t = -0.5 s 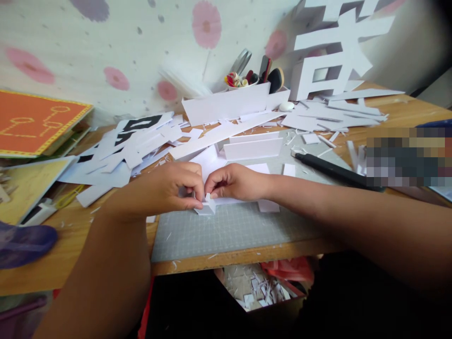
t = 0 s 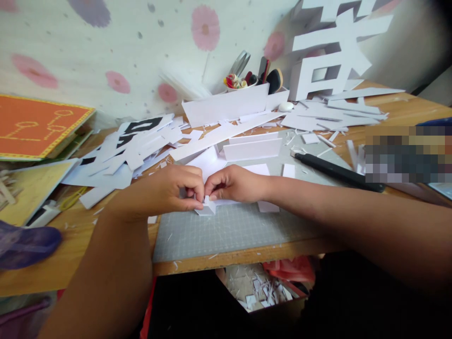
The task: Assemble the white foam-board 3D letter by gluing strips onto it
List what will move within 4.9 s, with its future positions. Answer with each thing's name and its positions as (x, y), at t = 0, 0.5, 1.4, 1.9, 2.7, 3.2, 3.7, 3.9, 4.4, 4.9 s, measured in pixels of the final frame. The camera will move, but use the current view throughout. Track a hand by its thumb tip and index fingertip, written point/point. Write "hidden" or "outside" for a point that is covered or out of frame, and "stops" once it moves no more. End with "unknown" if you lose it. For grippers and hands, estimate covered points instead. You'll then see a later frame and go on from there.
long white foam-board strip: (222, 135) (222, 135) (222, 135) (222, 135) (222, 135) (222, 135) (223, 133) (216, 130) (286, 95) (333, 137)
left hand: (204, 203)/(198, 207) (204, 203)/(197, 208) (204, 205)/(199, 210) (204, 204)/(200, 209) (188, 154)/(187, 151) (189, 153)/(188, 146) (189, 153)/(183, 147) (185, 150)/(174, 133) (199, 167)/(169, 135) (175, 147)/(171, 132)
right hand: (208, 200)/(207, 202) (207, 200)/(207, 203) (209, 201)/(208, 203) (209, 201)/(207, 203) (238, 189)/(234, 194) (259, 177)/(257, 184) (286, 148)/(281, 152) (286, 141)/(279, 136) (287, 128)/(303, 25) (321, 139)/(312, 129)

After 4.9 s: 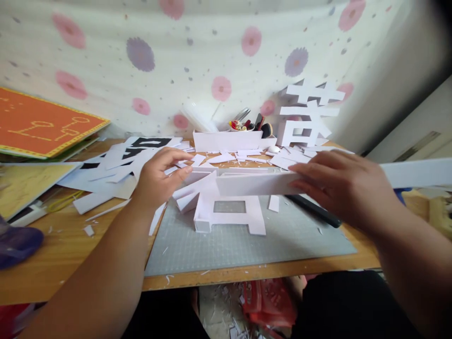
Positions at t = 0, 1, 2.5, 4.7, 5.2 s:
long white foam-board strip: (304, 180) (269, 198) (250, 195) (255, 201) (262, 203)
right hand: (295, 181)/(291, 174) (259, 194)/(259, 192) (249, 194)/(251, 196) (257, 202)/(246, 193) (262, 201)/(254, 202)

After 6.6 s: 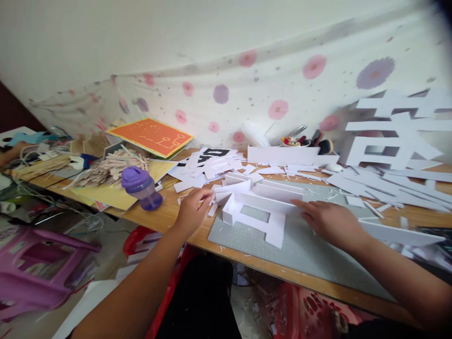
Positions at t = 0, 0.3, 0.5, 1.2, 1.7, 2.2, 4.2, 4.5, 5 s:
long white foam-board strip: (314, 217) (317, 217) (316, 216) (315, 224) (321, 229) (316, 224) (318, 235) (322, 235) (320, 231)
left hand: (209, 197)/(213, 195) (242, 193)/(248, 191) (246, 194)/(251, 195) (214, 187)/(218, 186) (218, 227)/(213, 210) (221, 215)/(217, 201) (247, 195)/(246, 199) (247, 196)/(243, 200) (243, 194)/(240, 196)
right hand: (306, 212)/(293, 201) (307, 212)/(294, 200) (308, 213)/(295, 201) (306, 217)/(287, 199) (307, 219)/(285, 201) (299, 215)/(284, 199) (302, 223)/(280, 205) (299, 222)/(278, 205) (344, 232)/(345, 228)

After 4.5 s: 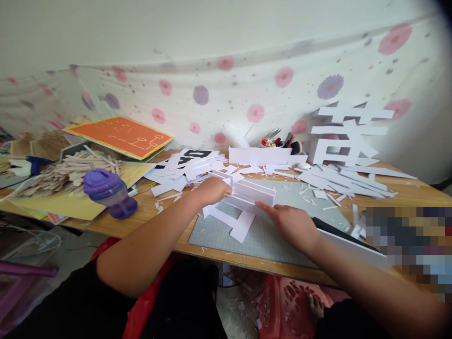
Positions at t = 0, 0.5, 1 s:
black craft knife: (339, 234) (339, 234) (313, 223)
right hand: (275, 217)/(257, 203) (311, 222)/(312, 219) (318, 225)/(316, 223)

